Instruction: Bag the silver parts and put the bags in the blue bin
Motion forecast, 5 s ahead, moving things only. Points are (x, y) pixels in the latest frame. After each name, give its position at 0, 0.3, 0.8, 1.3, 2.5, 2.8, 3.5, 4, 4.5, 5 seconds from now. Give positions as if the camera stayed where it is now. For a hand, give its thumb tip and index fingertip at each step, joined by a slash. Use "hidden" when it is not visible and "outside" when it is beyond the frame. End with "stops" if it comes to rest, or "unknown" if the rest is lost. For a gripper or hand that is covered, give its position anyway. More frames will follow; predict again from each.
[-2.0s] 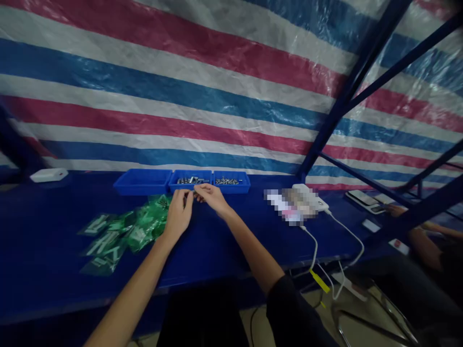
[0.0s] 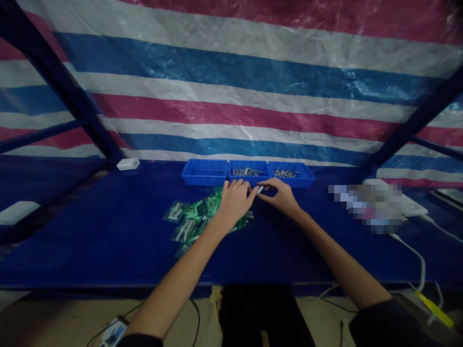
small silver part: hidden hidden hidden (255, 211) (255, 211) (255, 211) (255, 211) (255, 211) (257, 197) (260, 183)
left hand: (257, 188)/(249, 194) (260, 186)/(256, 192) (255, 179)/(254, 192) (247, 183)/(243, 185) (254, 199)/(251, 195) (257, 198)/(250, 201) (255, 186)/(252, 196) (247, 195)/(247, 193) (241, 202)/(245, 196) (256, 184)/(253, 184)
right hand: (258, 194)/(257, 186) (258, 190)/(260, 187) (256, 191)/(254, 185) (262, 184)/(262, 168) (257, 200)/(256, 194) (257, 204)/(255, 200) (258, 186)/(256, 186) (257, 221)/(249, 200) (261, 200)/(256, 196) (260, 182)/(254, 179)

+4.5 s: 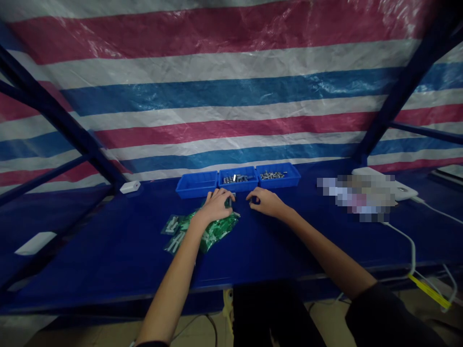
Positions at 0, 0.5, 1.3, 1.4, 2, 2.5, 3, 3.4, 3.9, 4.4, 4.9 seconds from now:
small silver part: (242, 203) (242, 189) hidden hidden hidden hidden hidden hidden hidden hidden hidden
left hand: (232, 209)/(235, 203) (241, 191)/(239, 191) (244, 202)/(244, 203) (239, 192)/(241, 193) (239, 202)/(237, 202) (242, 189)/(240, 192) (246, 205)/(244, 201) (237, 202)/(237, 196) (232, 208)/(230, 199) (226, 203)/(225, 204) (238, 208)/(233, 209)
right hand: (251, 205)/(247, 202) (245, 188)/(241, 185) (247, 186)/(243, 173) (246, 189)/(242, 185) (241, 211)/(242, 210) (244, 187)/(241, 185) (248, 188)/(248, 186) (248, 187)/(245, 176) (242, 209)/(234, 204) (235, 216)/(235, 210) (243, 205)/(243, 203)

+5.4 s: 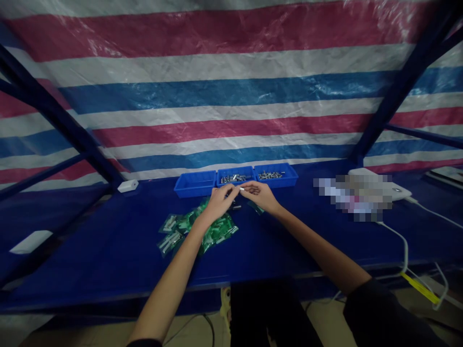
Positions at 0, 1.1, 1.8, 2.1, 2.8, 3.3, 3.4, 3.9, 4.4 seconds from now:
left hand: (240, 188)/(239, 197) (239, 193)/(237, 191) (233, 204)/(235, 203) (235, 204)/(236, 205) (239, 187)/(236, 186) (229, 199)/(233, 196) (229, 201)/(236, 197) (236, 203)/(236, 200) (240, 201)/(240, 198)
right hand: (240, 192)/(239, 189) (240, 193)/(239, 191) (246, 183)/(246, 171) (243, 191)/(241, 187) (238, 195)/(235, 188) (247, 187)/(246, 189) (247, 186)/(247, 188) (244, 195)/(239, 191) (240, 202)/(237, 197)

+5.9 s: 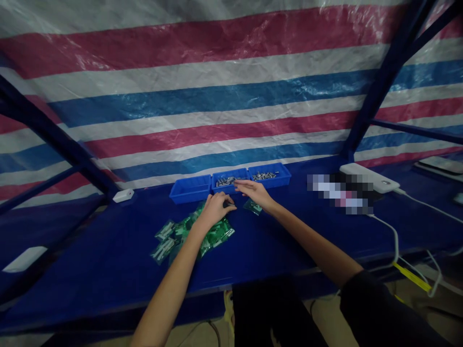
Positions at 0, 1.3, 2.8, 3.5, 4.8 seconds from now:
small green zip bag: (253, 206) (253, 206) (253, 206) (255, 211) (210, 178)
left hand: (236, 207)/(233, 205) (235, 202)/(233, 198) (239, 194)/(237, 195) (252, 219)/(249, 218) (208, 177)/(208, 177)
right hand: (237, 187)/(234, 182) (240, 187)/(240, 191) (236, 187)/(235, 187) (240, 185)/(237, 174) (236, 191)/(234, 180)

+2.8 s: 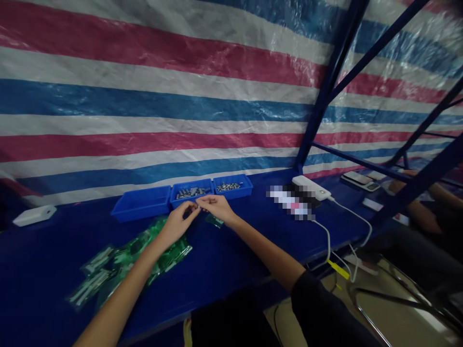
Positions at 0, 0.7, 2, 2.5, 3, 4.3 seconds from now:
pile of green plastic bags: (134, 260) (134, 260) (134, 260) (134, 260) (140, 292) outside
small green zip bag: (213, 221) (215, 227) (167, 193) hidden hidden hidden
left hand: (200, 209)/(199, 210) (213, 235)/(210, 234) (165, 192)/(165, 191) (159, 199)/(155, 196) (179, 271)/(171, 240) (194, 232)/(194, 239)
right hand: (197, 202)/(197, 201) (201, 199)/(199, 188) (196, 206)/(195, 194) (190, 227)/(180, 217) (189, 237)/(179, 225) (205, 243)/(200, 236)

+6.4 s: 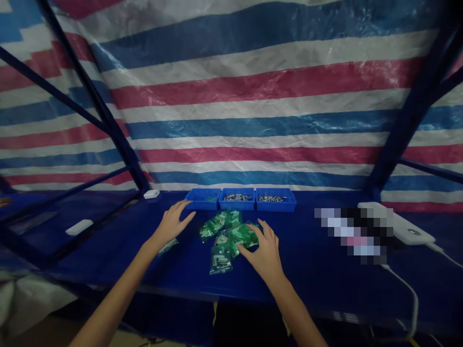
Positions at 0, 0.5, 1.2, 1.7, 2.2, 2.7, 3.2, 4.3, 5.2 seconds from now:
small green zip bag: hidden hidden hidden (240, 236) (237, 242) (208, 193) (208, 197) (202, 202) (202, 202)
left hand: (194, 213)/(192, 202) (203, 246)/(203, 227) (244, 258)/(242, 226) (238, 230)/(235, 230) (230, 243)/(236, 240) (204, 192)/(203, 190) (207, 193)/(205, 191) (233, 243)/(223, 240) (226, 231)/(224, 228)
right hand: (240, 244)/(246, 227) (244, 242)/(247, 232) (262, 232)/(262, 219) (252, 234)/(254, 219) (253, 241)/(250, 248) (251, 234)/(251, 224) (249, 236)/(245, 234) (244, 240)/(240, 236) (246, 241)/(244, 239)

